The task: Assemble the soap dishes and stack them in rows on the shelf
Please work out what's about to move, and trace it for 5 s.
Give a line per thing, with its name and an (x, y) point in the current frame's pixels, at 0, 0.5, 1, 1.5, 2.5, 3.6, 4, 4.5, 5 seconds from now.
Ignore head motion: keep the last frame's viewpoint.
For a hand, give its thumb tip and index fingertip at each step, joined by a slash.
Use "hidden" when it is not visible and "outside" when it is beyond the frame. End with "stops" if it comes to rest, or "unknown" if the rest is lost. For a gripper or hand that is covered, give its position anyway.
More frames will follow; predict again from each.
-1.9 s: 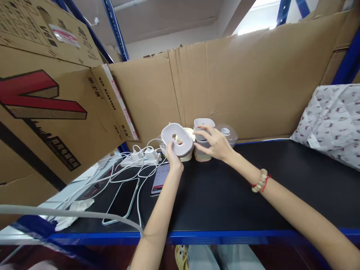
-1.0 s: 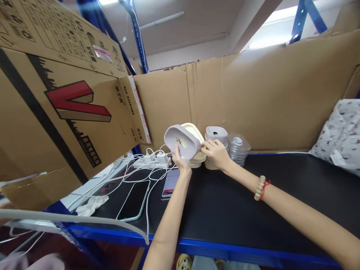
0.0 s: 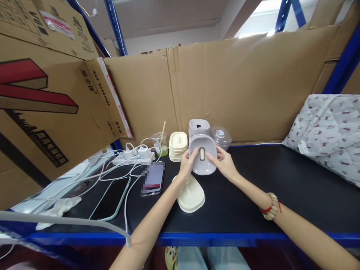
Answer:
lavender soap dish tray: (202, 155) (209, 162) (207, 163) (213, 171) (194, 156) (206, 159) (201, 158) (194, 156) (197, 156)
cream soap dish base: (202, 154) (209, 161) (206, 162) (213, 171) (198, 156) hidden hidden hidden hidden
clear plastic lid with sticker: (221, 136) (221, 136) (221, 136) (219, 137) (197, 149) (208, 157) (205, 157) (197, 153) (198, 150)
left hand: (201, 148)/(199, 151) (210, 154)/(206, 160) (202, 152)/(204, 156) (215, 166)/(212, 166) (183, 141)/(186, 139) (198, 151)/(197, 151) (206, 152)/(206, 151) (197, 147)/(199, 147) unknown
right hand: (204, 155)/(207, 147) (214, 146)/(211, 144) (220, 145)/(222, 137) (215, 147)/(220, 140) (207, 164)/(204, 150) (210, 152)/(211, 144) (208, 154)/(214, 144) (199, 167)/(202, 145) (201, 166)/(205, 143)

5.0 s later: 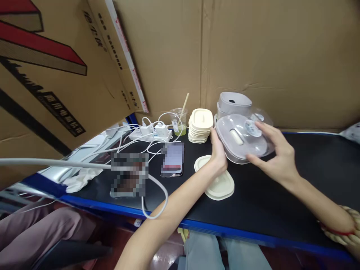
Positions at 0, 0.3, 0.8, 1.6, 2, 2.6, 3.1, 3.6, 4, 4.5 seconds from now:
lavender soap dish tray: (240, 139) (238, 140) (241, 139) (342, 124) (331, 142) (346, 147) stops
clear plastic lid with sticker: (249, 131) (244, 135) (241, 136) (345, 117) (333, 137) (350, 142) stops
cream soap dish base: (217, 180) (217, 180) (217, 180) (217, 180) (226, 178) (249, 172) (247, 169) (225, 138) (230, 145) (233, 150)
lavender soap dish tray: (235, 102) (235, 102) (235, 102) (235, 102) (235, 102) (235, 102) (234, 102) (243, 115) (228, 138) (231, 141)
right hand: (242, 153)/(253, 124) (238, 158)/(245, 128) (253, 153)/(261, 121) (350, 116)/outside (323, 131)/(357, 136) (284, 125)/(287, 114) (231, 114)/(231, 102) (247, 145)/(249, 130) (237, 163)/(237, 152) (245, 142)/(232, 141)

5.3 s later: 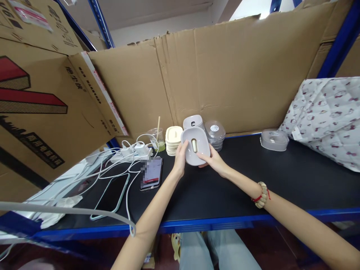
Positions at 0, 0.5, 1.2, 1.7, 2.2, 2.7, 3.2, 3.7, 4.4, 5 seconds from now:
cream soap dish base: (195, 146) (194, 149) (204, 162) (204, 161) (217, 165) hidden hidden hidden hidden hidden
lavender soap dish tray: (196, 146) (195, 149) (205, 163) (206, 163) (217, 167) (213, 159) (218, 162) (224, 163) (235, 150) (255, 143)
clear plastic lid with sticker: (214, 130) (214, 130) (214, 130) (221, 126) (218, 162) (213, 156) (218, 158) (224, 162) (238, 147) (255, 140)
left hand: (189, 140)/(190, 139) (192, 142)/(191, 144) (199, 155)/(204, 155) (198, 156)/(205, 154) (202, 152)/(217, 153) (205, 155)/(209, 151) (207, 153)/(211, 152) (217, 154)/(214, 154) (214, 147)/(212, 148) (184, 148)/(178, 139)
right hand: (194, 154)/(197, 144) (202, 144)/(200, 145) (212, 141)/(213, 132) (224, 137)/(226, 127) (227, 165)/(225, 153) (214, 157)/(213, 145) (218, 158)/(212, 157) (226, 168)/(214, 153) (241, 147)/(231, 145) (250, 138)/(252, 138)

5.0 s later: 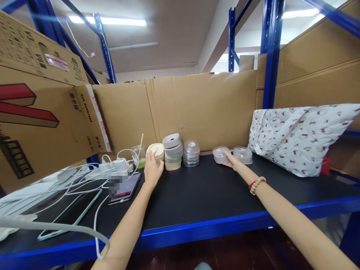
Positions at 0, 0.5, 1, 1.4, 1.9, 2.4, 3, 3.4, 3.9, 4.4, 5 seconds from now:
lavender soap dish tray: (222, 155) (231, 154) stops
clear plastic lid with sticker: (222, 152) (231, 151) stops
lavender soap dish tray: (172, 140) (172, 140) (172, 140) (172, 141) (171, 132) (167, 144) (171, 153) (175, 160) (176, 165) (183, 173) (170, 155)
cream soap dish base: (156, 151) (156, 151) (156, 151) (154, 151) (150, 138) (165, 154) (172, 154) (176, 159) (175, 165) (183, 173) (170, 155)
clear plastic lid with sticker: (191, 146) (191, 146) (191, 146) (191, 146) (191, 146) (191, 146) (191, 146) (191, 146) (191, 146) (191, 147) (190, 138)
left hand: (160, 160)/(156, 152) (159, 162)/(156, 154) (154, 157)/(150, 149) (154, 158)/(154, 154) (149, 146)/(149, 145) (151, 147)/(161, 146) (163, 150)/(166, 148) (173, 152)/(173, 155) (171, 155)/(173, 155) (180, 164)/(182, 165) (162, 152)/(167, 148)
right hand: (218, 151)/(222, 153) (223, 156)/(237, 150) (206, 153)/(204, 144) (168, 146)/(169, 138) (169, 144)/(171, 140) (165, 161)/(167, 154) (172, 155)/(179, 149) (178, 147)/(180, 149) (183, 150)/(182, 153) (188, 159)/(190, 149) (188, 148)/(192, 139)

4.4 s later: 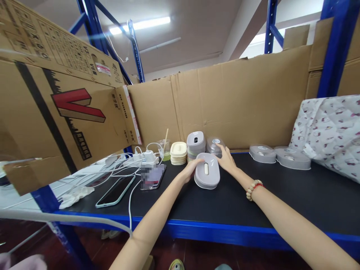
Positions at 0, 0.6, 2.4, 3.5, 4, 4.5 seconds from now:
lavender soap dish tray: (207, 170) (194, 150) (193, 155) (243, 154) stops
cream soap dish base: (206, 170) (193, 151) hidden hidden hidden hidden
clear plastic lid with sticker: (216, 143) (216, 133) (192, 152) (243, 151) stops
left hand: (204, 160)/(207, 162) (186, 147)/(191, 144) unknown
right hand: (212, 155)/(215, 145) (214, 145)/(219, 134) (191, 161)/(197, 151) (242, 149)/(255, 150) (213, 152)/(209, 142) (205, 153)/(195, 145)

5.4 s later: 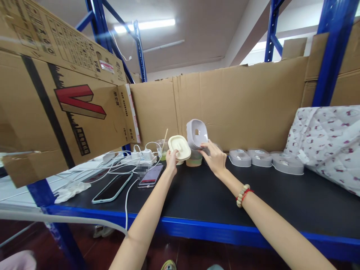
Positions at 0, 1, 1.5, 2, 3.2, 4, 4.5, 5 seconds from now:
lavender soap dish tray: (197, 133) (181, 147) (195, 159) (194, 159) (187, 153) (195, 161) (194, 162) (195, 141)
cream soap dish base: (179, 147) (180, 149) (195, 158) (194, 158) (185, 154) hidden hidden hidden
clear plastic lid with sticker: (214, 148) (214, 148) (214, 148) (214, 148) (189, 146) (195, 158) (193, 159) (195, 139)
left hand: (178, 151)/(175, 149) (177, 144)/(178, 144) (193, 148)/(192, 151) (188, 147)/(188, 149) (175, 143)/(183, 143) (191, 149)/(192, 148) (193, 147)/(192, 147) unknown
right hand: (200, 148)/(199, 147) (189, 157)/(186, 154) (200, 144)/(199, 145) (205, 145)/(204, 147) (192, 155)/(194, 144) (194, 148)/(197, 144) (193, 150)/(195, 143) (193, 154)/(202, 147)

